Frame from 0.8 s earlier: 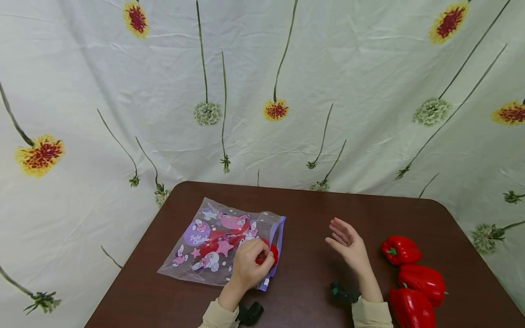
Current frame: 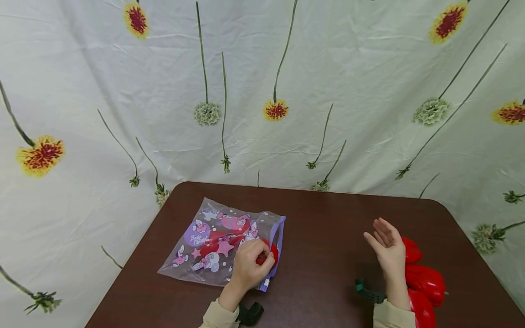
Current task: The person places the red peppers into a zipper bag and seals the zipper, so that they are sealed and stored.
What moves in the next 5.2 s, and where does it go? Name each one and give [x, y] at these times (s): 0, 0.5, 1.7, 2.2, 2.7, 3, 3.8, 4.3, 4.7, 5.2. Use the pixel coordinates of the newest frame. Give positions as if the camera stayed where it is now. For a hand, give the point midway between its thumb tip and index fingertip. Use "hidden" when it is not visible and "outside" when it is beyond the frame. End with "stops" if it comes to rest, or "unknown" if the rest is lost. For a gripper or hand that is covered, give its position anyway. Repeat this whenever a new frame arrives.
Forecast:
red bell pepper: [408, 251] [408, 251] [400, 249] [392, 247] [386, 244] [385, 244] [361, 239] [350, 236] [342, 236] [321, 235]
right hand: [361, 225] [381, 226] [396, 234] [394, 236] [386, 235] [384, 236] [355, 239] [346, 238] [337, 236] [315, 235]

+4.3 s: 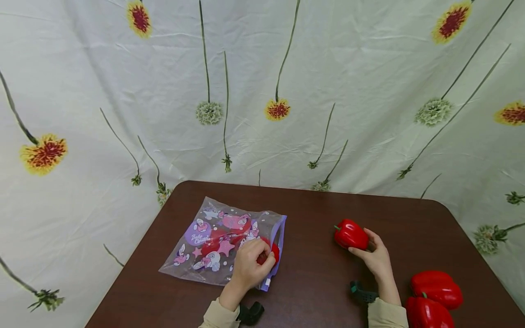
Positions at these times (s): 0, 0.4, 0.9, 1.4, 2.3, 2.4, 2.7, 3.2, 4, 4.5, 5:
red bell pepper: [351, 236] [344, 236] [323, 235] [305, 237] [289, 247] [287, 247] [282, 249] [279, 253] [272, 256] [262, 255] [258, 254]
right hand: [347, 238] [338, 236] [316, 235] [301, 238] [282, 245] [281, 246] [276, 249] [273, 253] [265, 258] [260, 260] [258, 263]

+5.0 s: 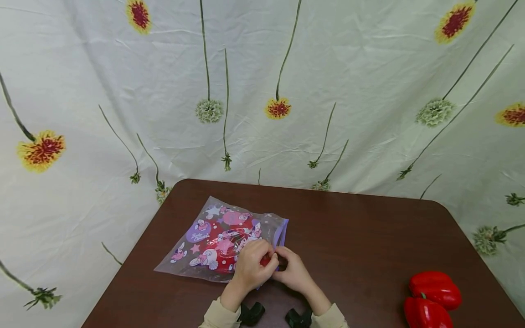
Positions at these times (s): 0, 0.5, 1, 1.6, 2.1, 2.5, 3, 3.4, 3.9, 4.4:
right hand: [257, 263] [260, 260] [275, 248] [300, 236] [329, 229] [351, 229] [378, 231] [396, 237] [421, 243] [442, 257]

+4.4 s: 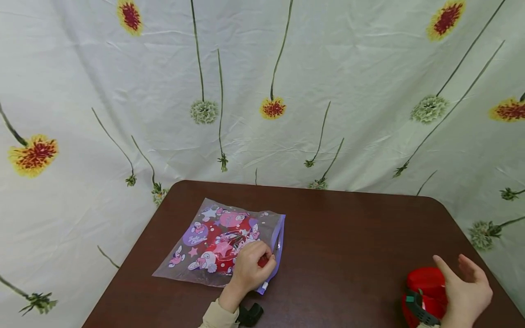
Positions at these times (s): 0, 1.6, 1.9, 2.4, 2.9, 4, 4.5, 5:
red bell pepper: [430, 284] [392, 257] [387, 255] [381, 253] [374, 246] [337, 235] [319, 235] [302, 239]
red bell pepper: [423, 310] [394, 292] [389, 290] stops
right hand: [438, 253] [384, 241] [377, 241] [372, 240] [365, 233] [331, 224] [313, 225] [297, 227]

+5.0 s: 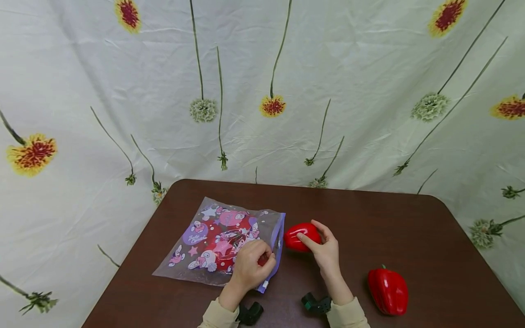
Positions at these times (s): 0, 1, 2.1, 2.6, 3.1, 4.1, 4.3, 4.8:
red bell pepper: [303, 238] [280, 241] [265, 248] [257, 249] [254, 249] hidden hidden hidden
right hand: [297, 226] [278, 233] [262, 248] [256, 257] [255, 259] [266, 249] [272, 246] [297, 242]

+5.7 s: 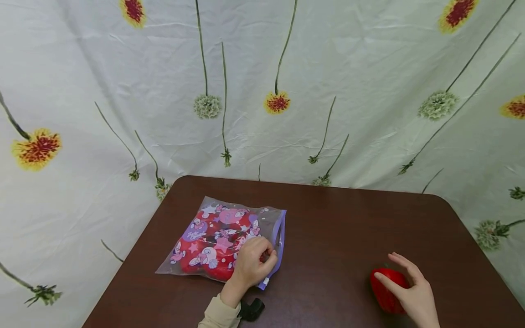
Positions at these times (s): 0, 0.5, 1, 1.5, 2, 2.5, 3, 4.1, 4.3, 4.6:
red bell pepper: [391, 290] [391, 290] [390, 281] [378, 267] [355, 254] [327, 243] [307, 239] [288, 238] [286, 238] [283, 238]
right hand: [372, 260] [380, 268] [379, 263] [367, 251] [347, 239] [325, 233] [307, 231] [289, 234] [288, 234] [285, 235]

